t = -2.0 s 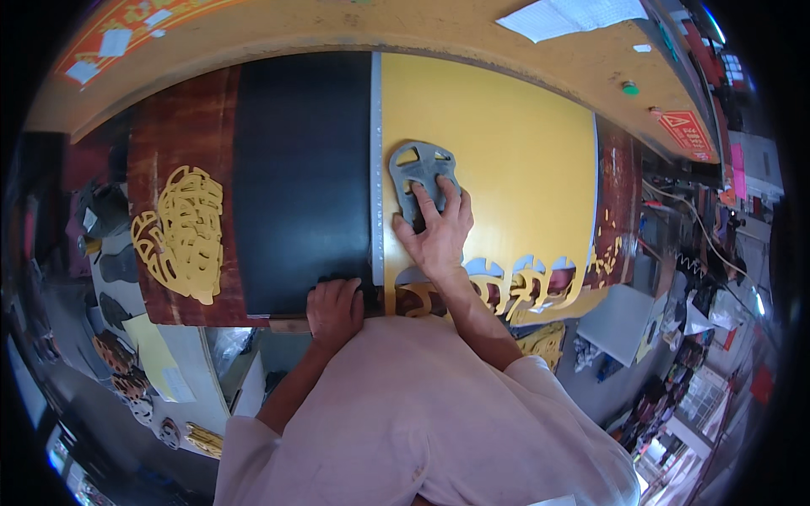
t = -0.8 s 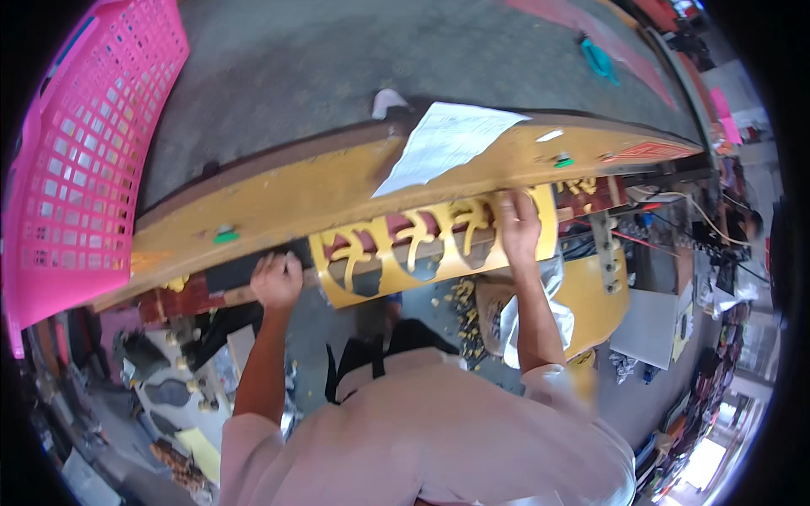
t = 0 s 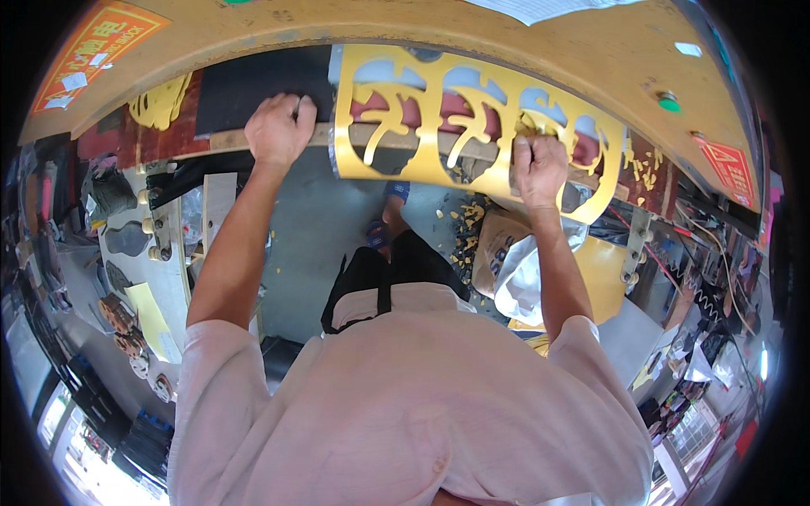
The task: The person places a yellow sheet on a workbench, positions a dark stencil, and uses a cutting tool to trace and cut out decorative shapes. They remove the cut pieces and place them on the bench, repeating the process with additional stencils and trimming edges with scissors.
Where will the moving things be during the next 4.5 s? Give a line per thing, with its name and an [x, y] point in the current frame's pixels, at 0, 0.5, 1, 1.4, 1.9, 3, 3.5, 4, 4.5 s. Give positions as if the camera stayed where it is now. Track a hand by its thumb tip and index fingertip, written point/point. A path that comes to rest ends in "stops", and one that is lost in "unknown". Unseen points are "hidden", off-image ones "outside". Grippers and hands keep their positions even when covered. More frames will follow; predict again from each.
dark metal cutting die: hidden [408, 15] [408, 15] [411, 7] outside outside outside stops
large yellow sheet: [475, 126] [488, 77] [493, 43] outside stops
red-brown sliding press table with black mat: [380, 114] [406, 64] [400, 7] [407, 7] stops
yellow cut-out shoe upper: hidden hidden hidden hidden hidden [397, 12] [409, 4] [401, 3] outside
left hand: [306, 101]/[296, 113] [311, 100]/[300, 116] [330, 85]/[317, 105] [360, 91]/[340, 113] [374, 65]/[365, 46] [385, 5]/[393, 18] [391, 7]/[404, 8] [390, 19]/[402, 16] [423, 22]/[423, 12]
right hand: [520, 139]/[526, 148] [608, 126]/[610, 124] [597, 98]/[603, 102] [433, 39]/[456, 15] [395, 31]/outside [499, 15]/outside outside [417, 23]/[425, 19] outside

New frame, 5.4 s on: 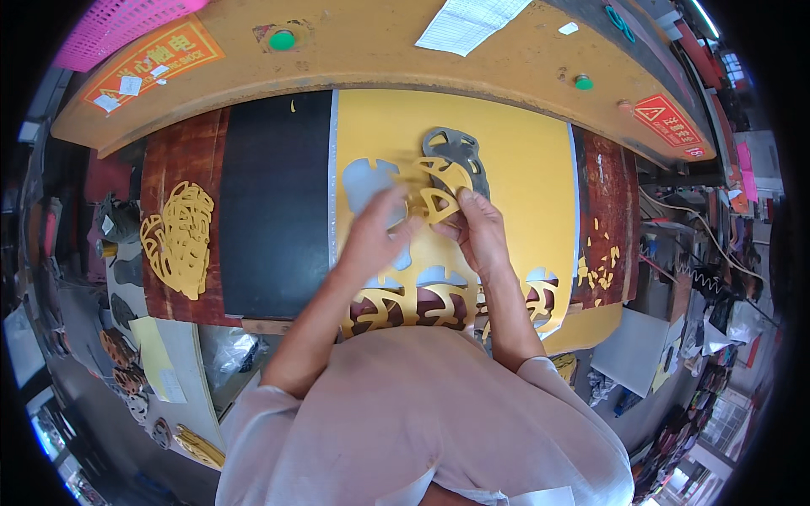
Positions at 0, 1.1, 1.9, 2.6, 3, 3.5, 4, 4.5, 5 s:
yellow cut-out shoe upper: [437, 190] [389, 216] [400, 173] [368, 201] [373, 200] [316, 267] [316, 276] [177, 243] [179, 242]
left hand: [410, 221]/[394, 178] [394, 221]/[396, 202] [386, 224]/[371, 184] [353, 205]/[363, 207] [363, 230]/[365, 217] [290, 270]/[299, 273] [296, 281]/[299, 265] [174, 245]/[159, 244] [413, 264]/[418, 248]
right hand: [464, 192]/[449, 195] [401, 238]/[391, 236] [424, 188]/[420, 183] [379, 238]/[381, 214] [393, 197]/[396, 197] [407, 215]/[401, 209] [361, 255]/[355, 243] [420, 270]/[417, 260] [437, 201]/[454, 164]

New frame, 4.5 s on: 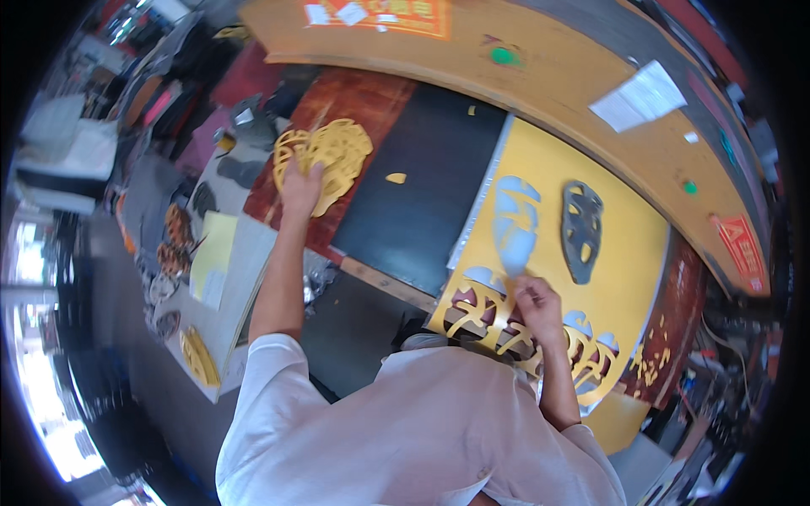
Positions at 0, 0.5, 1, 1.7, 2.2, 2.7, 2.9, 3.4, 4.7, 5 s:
dark metal cutting die: [581, 230] [579, 214] [559, 235] [586, 172] [586, 172] [586, 172] [586, 172] [559, 200] [626, 286] [626, 286]
large yellow sheet: [557, 253] [557, 253] [557, 253] [585, 216] [587, 201] [584, 199] [586, 203] [590, 243] stops
red-brown sliding press table with black mat: [481, 221] [481, 221] [481, 221] [532, 205] [535, 193] [524, 190] [521, 199] [503, 238] stops
yellow cut-out shoe upper: hidden hidden hidden hidden hidden hidden hidden hidden [548, 250] [524, 227]
left hand: [321, 161]/[302, 155] [520, 280]/[529, 268] [491, 265]/[500, 256] [528, 197]/[530, 188] [533, 174]/[531, 162] [540, 180]/[540, 168] [538, 203]/[538, 191] [555, 268]/[553, 266] [553, 315]/[554, 295] [552, 210]/[540, 216]
right hand: [522, 288]/[521, 280] [554, 240]/[577, 217] [539, 265]/[557, 242] [633, 242]/[633, 235] [633, 212]/[647, 203] [614, 214]/[616, 218] [609, 239]/[612, 242] [550, 231]/[573, 202] [589, 277]/[592, 264] [578, 274]/[578, 265]

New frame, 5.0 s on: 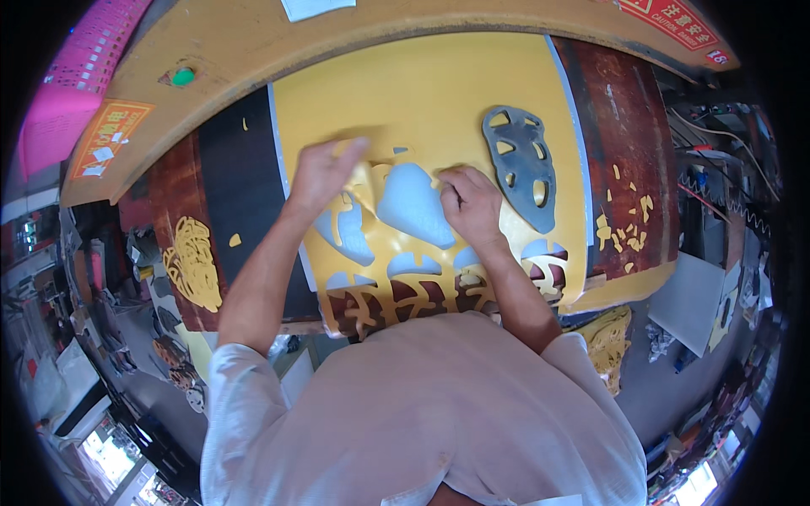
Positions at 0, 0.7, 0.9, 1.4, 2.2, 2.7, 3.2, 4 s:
yellow cut-out shoe upper: [357, 183] [392, 205] [398, 207] [417, 202] [414, 202] [413, 206] [407, 201] [402, 197]
left hand: [364, 149]/[365, 161] [437, 271]/[432, 252] [373, 202]/[368, 188] [367, 165]/[365, 160] [351, 126]/[350, 123] [361, 125]/[357, 120] [359, 202]/[363, 201] [384, 206]/[384, 211]
right hand: [451, 185]/[444, 176] [406, 157]/[413, 146] [403, 162]/[408, 149] [401, 159]/[408, 152] [375, 151]/[393, 156] [376, 175]/[389, 177] [437, 203]/[437, 185] [409, 242]/[425, 200]

